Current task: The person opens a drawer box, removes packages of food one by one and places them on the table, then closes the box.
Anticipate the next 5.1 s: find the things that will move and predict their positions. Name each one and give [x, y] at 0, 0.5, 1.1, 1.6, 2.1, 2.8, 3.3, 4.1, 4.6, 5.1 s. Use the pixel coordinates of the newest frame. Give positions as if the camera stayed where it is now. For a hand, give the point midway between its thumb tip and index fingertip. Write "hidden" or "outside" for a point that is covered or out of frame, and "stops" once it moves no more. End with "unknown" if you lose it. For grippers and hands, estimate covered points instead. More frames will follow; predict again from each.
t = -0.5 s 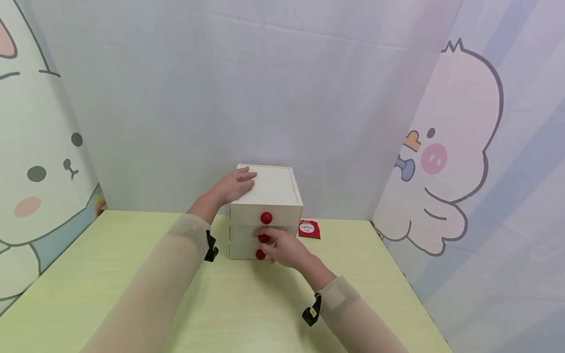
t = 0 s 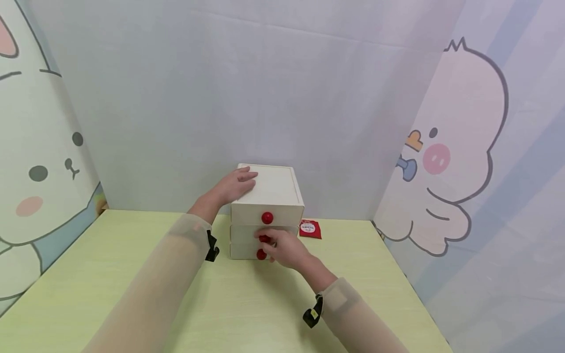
white middle drawer with red knob: [258, 235] [259, 237] [260, 245] [259, 249] [260, 253] [260, 259] [260, 263] [260, 272] [260, 276] [261, 281]
right hand: [257, 246] [256, 250] [256, 259] [256, 264] [257, 268] [259, 274] [259, 280] [259, 289] [258, 295] [258, 302]

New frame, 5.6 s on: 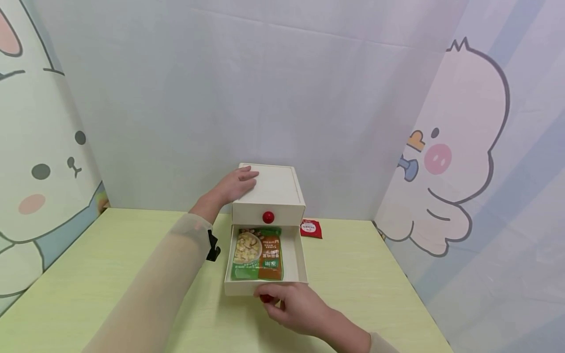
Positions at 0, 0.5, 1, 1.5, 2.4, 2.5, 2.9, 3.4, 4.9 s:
green and brown food packet: [258, 254] [258, 254] [258, 254] [258, 254] [258, 254] [258, 254] [258, 254] [252, 259] [252, 267]
right hand: [258, 307] [258, 311] [260, 315] [268, 280] [259, 250] [258, 251] [257, 262] [258, 264] [269, 260]

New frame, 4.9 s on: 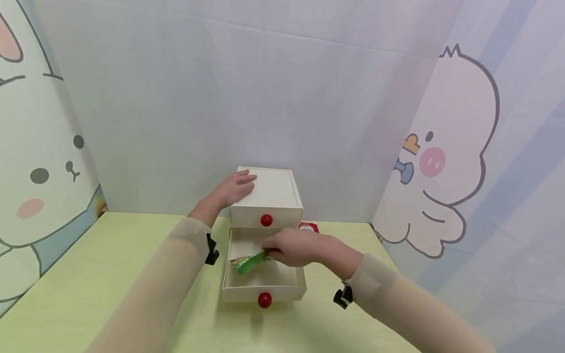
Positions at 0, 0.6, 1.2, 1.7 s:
green and brown food packet: [252, 261] [272, 251] [308, 242] [348, 234]
right hand: [267, 262] [289, 250] [329, 241] [363, 235]

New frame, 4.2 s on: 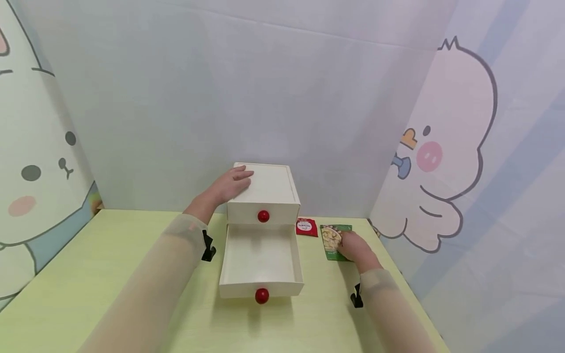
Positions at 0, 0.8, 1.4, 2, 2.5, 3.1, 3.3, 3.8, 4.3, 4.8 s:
white middle drawer with red knob: [261, 288] [261, 288] [261, 288] [261, 288] [261, 288] [261, 288] [261, 288] [261, 288] [260, 283] [260, 276]
right hand: [342, 247] [340, 241] [339, 240] [340, 244] [322, 225] [279, 285] [268, 304] [257, 312] [257, 302] [257, 294]

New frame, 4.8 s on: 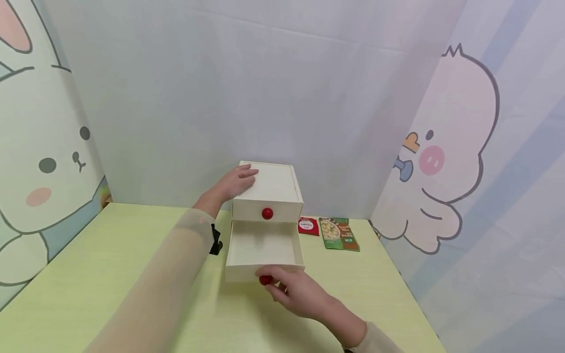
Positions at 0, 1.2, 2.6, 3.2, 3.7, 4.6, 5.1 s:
white middle drawer with red knob: [262, 272] [260, 257] [259, 235] [258, 231] [263, 229] stops
right hand: [259, 288] [258, 271] [258, 245] [258, 240] [255, 248] [255, 258] [254, 257]

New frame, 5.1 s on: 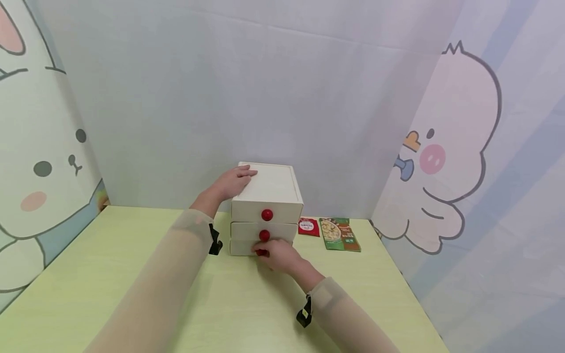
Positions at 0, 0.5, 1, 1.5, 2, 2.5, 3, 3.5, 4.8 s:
white bottom drawer with red knob: [256, 248] [256, 248] [256, 251] [256, 256] [256, 263] [257, 272] [256, 274] [256, 276] [255, 293]
right hand: [255, 259] [255, 259] [256, 263] [257, 269] [258, 278] [257, 286] [255, 289] [255, 293] [254, 316]

